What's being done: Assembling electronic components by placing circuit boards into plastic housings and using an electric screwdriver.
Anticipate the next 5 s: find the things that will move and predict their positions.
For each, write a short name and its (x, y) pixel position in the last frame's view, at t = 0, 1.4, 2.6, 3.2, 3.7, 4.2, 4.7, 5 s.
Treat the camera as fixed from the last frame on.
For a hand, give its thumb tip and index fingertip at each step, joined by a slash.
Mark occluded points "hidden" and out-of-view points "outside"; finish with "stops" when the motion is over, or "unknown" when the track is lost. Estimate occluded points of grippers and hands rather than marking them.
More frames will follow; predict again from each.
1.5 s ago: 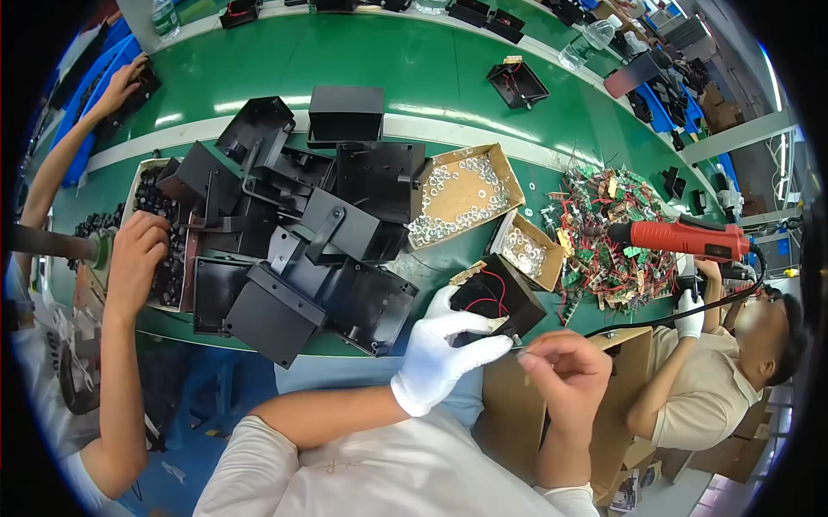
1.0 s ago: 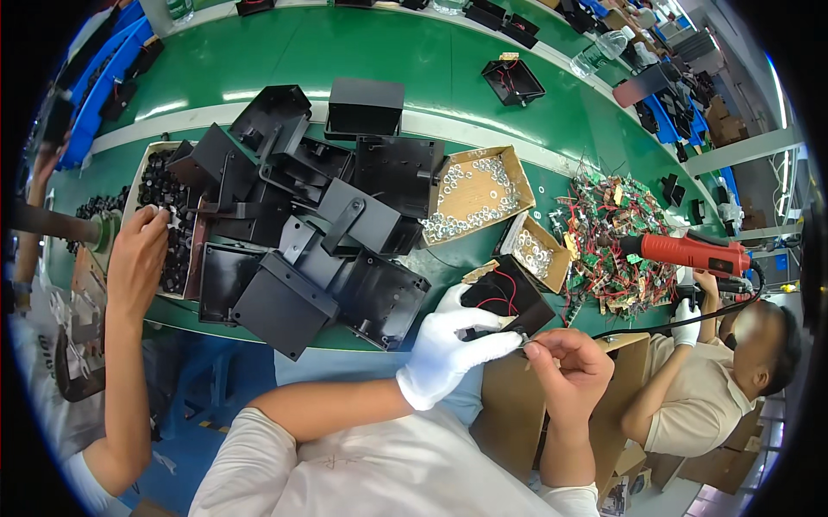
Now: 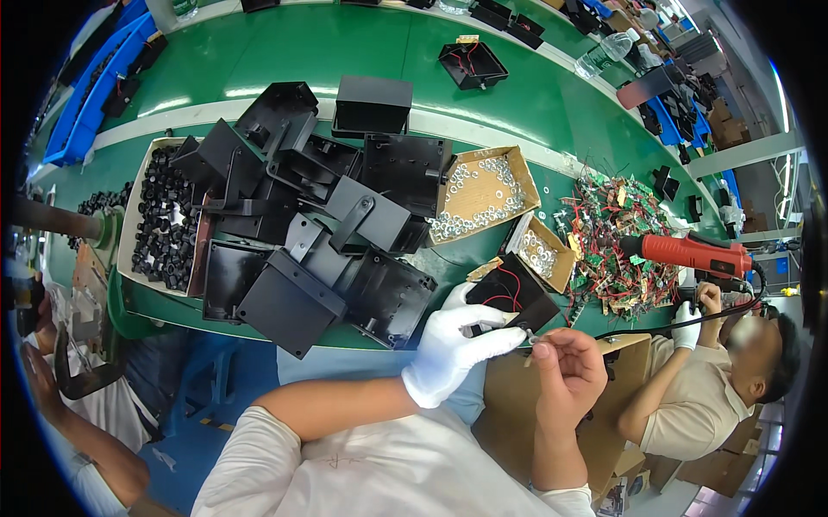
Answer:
small metal washer: (532, 337) (529, 334) (523, 327) (517, 301) (518, 310) (507, 311) stops
left hand: (512, 341)/(507, 327) (508, 338)/(507, 326) (505, 329)/(508, 325) (496, 300)/(511, 298) (490, 315)/(507, 311) (483, 321)/(498, 311) unknown
right hand: (535, 350)/(551, 338) (534, 348)/(550, 335) (536, 340)/(554, 323) (563, 276)/(573, 259) (473, 201)/(472, 190) (458, 192)/(461, 184) (457, 184)/(464, 183) (505, 196)/(505, 188)

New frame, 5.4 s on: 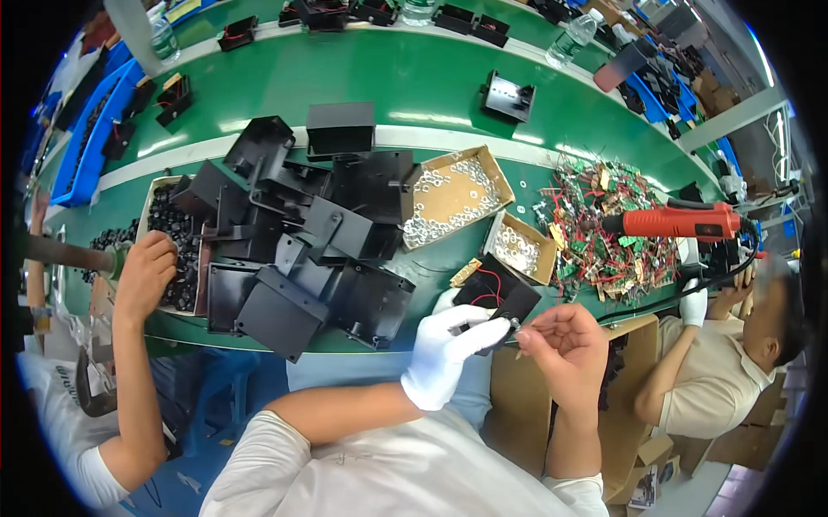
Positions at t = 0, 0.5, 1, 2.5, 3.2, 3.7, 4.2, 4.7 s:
black plastic housing with wired circuit board: (498, 296) (501, 297) (505, 292) (523, 308) (463, 80) (411, 55) stops
black plastic housing with bracket: (508, 97) (508, 97) (508, 97) (508, 97) (383, 52) (328, 43) (487, 365) (529, 368)
red electric screwdriver: (673, 224) (683, 234) (654, 413) (674, 329) (658, 301) (709, 227) stops
left hand: (497, 327)/(502, 327) (490, 319)/(498, 318) (498, 316)/(505, 322) (532, 354)/(523, 324) (447, 80)/(434, 68) (326, 42)/(321, 31) (433, 335)/(483, 286) (487, 364)/(513, 321)
right hand: (528, 339)/(541, 322) (666, 238)/(669, 227) (690, 465)/(729, 414) (685, 344)/(680, 290) (578, 320)/(587, 294) (578, 364)/(635, 327) (481, 357)/(480, 314) (507, 376)/(530, 364)

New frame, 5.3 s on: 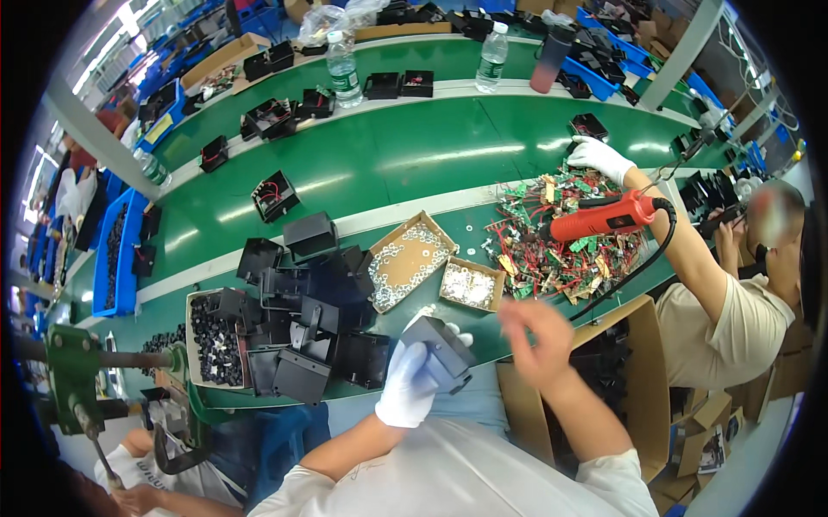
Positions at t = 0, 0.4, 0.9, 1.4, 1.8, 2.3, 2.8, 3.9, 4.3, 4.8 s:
black plastic housing with bracket: (439, 353) (422, 374) (435, 367) (447, 383) (450, 388) (450, 372) (445, 373) (435, 374) (417, 360) (428, 359)
small circuit board with red wires: hidden hidden hidden hidden hidden hidden (505, 187) (480, 310) (479, 317) (477, 326)
left hand: (424, 341)/(437, 316) (406, 351)/(437, 331) (426, 354)/(451, 336) (453, 393)/(462, 354) (447, 383)/(453, 340) (449, 366)/(446, 325) (443, 363)/(445, 324) (430, 362)/(443, 325) (419, 351)/(429, 327) (430, 342)/(439, 325)
right hand: (499, 319)/(498, 296) (511, 226)/(507, 217) (531, 192)/(540, 181) (528, 199)/(539, 188) (508, 208)/(517, 193) (540, 228)/(538, 225) (513, 185)/(509, 177) (497, 326)/(493, 314) (462, 377)/(448, 370) (454, 361)/(459, 359)

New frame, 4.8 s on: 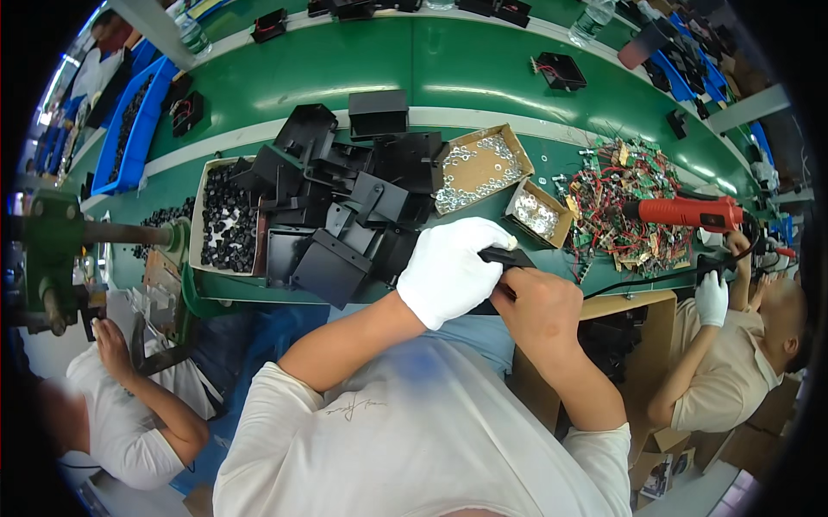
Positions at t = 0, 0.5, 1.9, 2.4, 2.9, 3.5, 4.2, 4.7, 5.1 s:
black plastic housing with bracket: (505, 271) (489, 242) (514, 266) (512, 268) (506, 267) (513, 267) (509, 266) (500, 281) (494, 273)
small circuit board with red wires: (545, 254) (539, 263) (554, 283) (546, 286) (549, 287) (552, 286) (553, 288) (512, 243) (502, 228)
left hand: (490, 258)/(506, 241) (470, 224)/(481, 203) (506, 305)/(506, 280) (495, 305)/(502, 274) (494, 306)/(504, 272) (505, 303)/(508, 277) (502, 308)/(510, 281) (489, 292)/(495, 290) (481, 280)/(491, 278)
right hand: (504, 286)/(511, 285) (561, 301)/(584, 282) (513, 315)/(504, 310) (507, 308)/(493, 303) (509, 306)/(493, 305) (516, 303)/(507, 292) (512, 313)/(506, 305) (559, 229)/(557, 218) (548, 221)/(543, 215)

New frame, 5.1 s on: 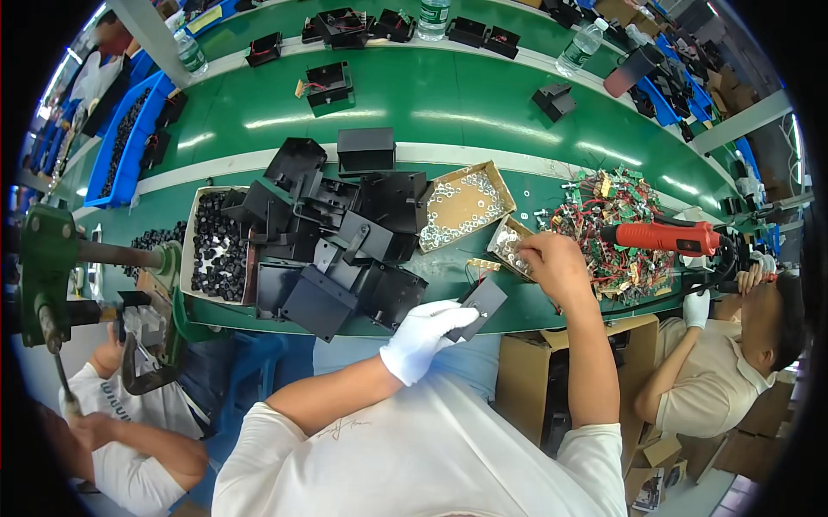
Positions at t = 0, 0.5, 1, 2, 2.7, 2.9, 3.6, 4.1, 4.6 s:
black plastic housing with bracket: (476, 308) (481, 303) (482, 304) (481, 293) stops
red electric screwdriver: (664, 237) (664, 237) (664, 237) (664, 237) (664, 237) (664, 237) (664, 237) (667, 246) (601, 373)
small circuit board with red wires: (484, 265) (484, 259) (484, 260) (488, 253) (469, 257) (475, 253) stops
small metal washer: hidden hidden (529, 243) (496, 310) (492, 306) (491, 307) hidden hidden hidden
left hand: (463, 315)/(473, 312) (470, 308)/(478, 311) (469, 309)/(476, 314) (482, 315)/(481, 313) (479, 312)/(484, 311) (476, 308)/(481, 308) stops
right hand: (529, 255)/(525, 250) (538, 256)/(535, 251) (536, 250)/(536, 243) (505, 316)/(505, 312) (451, 216)/(450, 207) (475, 218)/(475, 212) (505, 312)/(516, 299) (653, 239)/(664, 208) (593, 383)/(607, 350)

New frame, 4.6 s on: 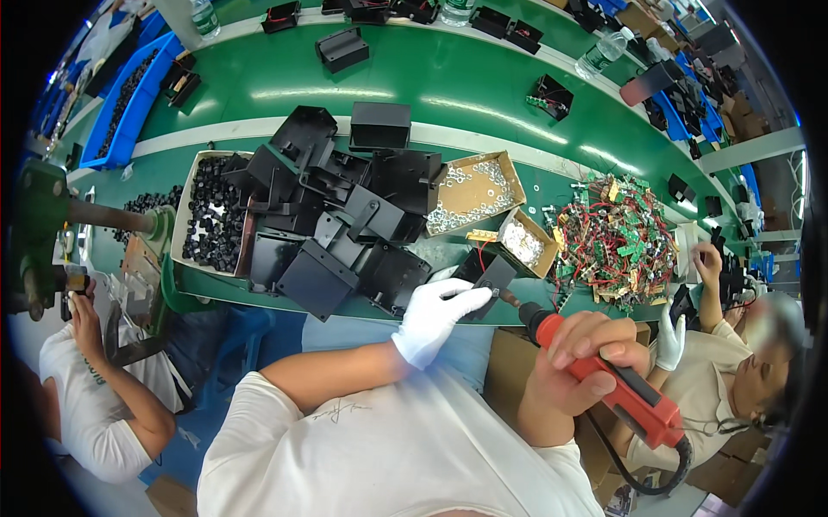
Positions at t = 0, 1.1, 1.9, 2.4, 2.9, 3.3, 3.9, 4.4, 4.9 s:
black plastic housing with bracket: (484, 278) (488, 284) (491, 283) (489, 280) (494, 281) (506, 299) (508, 288) (500, 281) (532, 285)
red electric screwdriver: (605, 375) (593, 372) (599, 373) (639, 365) (659, 268) (659, 268) hidden hidden hidden
small circuit board with red wires: (483, 237) (490, 243) (500, 247) (494, 243) (550, 289) (558, 349) (557, 313) (555, 288) (576, 312)
black plastic housing with bracket: (342, 49) (342, 49) (342, 49) (342, 49) (342, 49) (342, 49) (342, 49) (251, 30) (219, 28)
small metal nut: (495, 292) hidden hidden (496, 286) (520, 329) hidden hidden hidden hidden
left hand: (482, 295)/(482, 301) (487, 298)/(481, 308) (489, 295)/(487, 304) (483, 285)/(485, 295) (502, 332)/(502, 298) (501, 342)/(500, 321) (485, 331)/(485, 294) (217, 63)/(212, 61) (232, 39)/(218, 30)
right hand: (600, 384)/(616, 352) (561, 382)/(556, 358) (554, 389)/(560, 347) (619, 361)/(638, 326) (552, 344)/(600, 323) (509, 346)/(522, 324) (537, 322)/(534, 324) (527, 315)/(521, 325) (544, 322)/(538, 335)

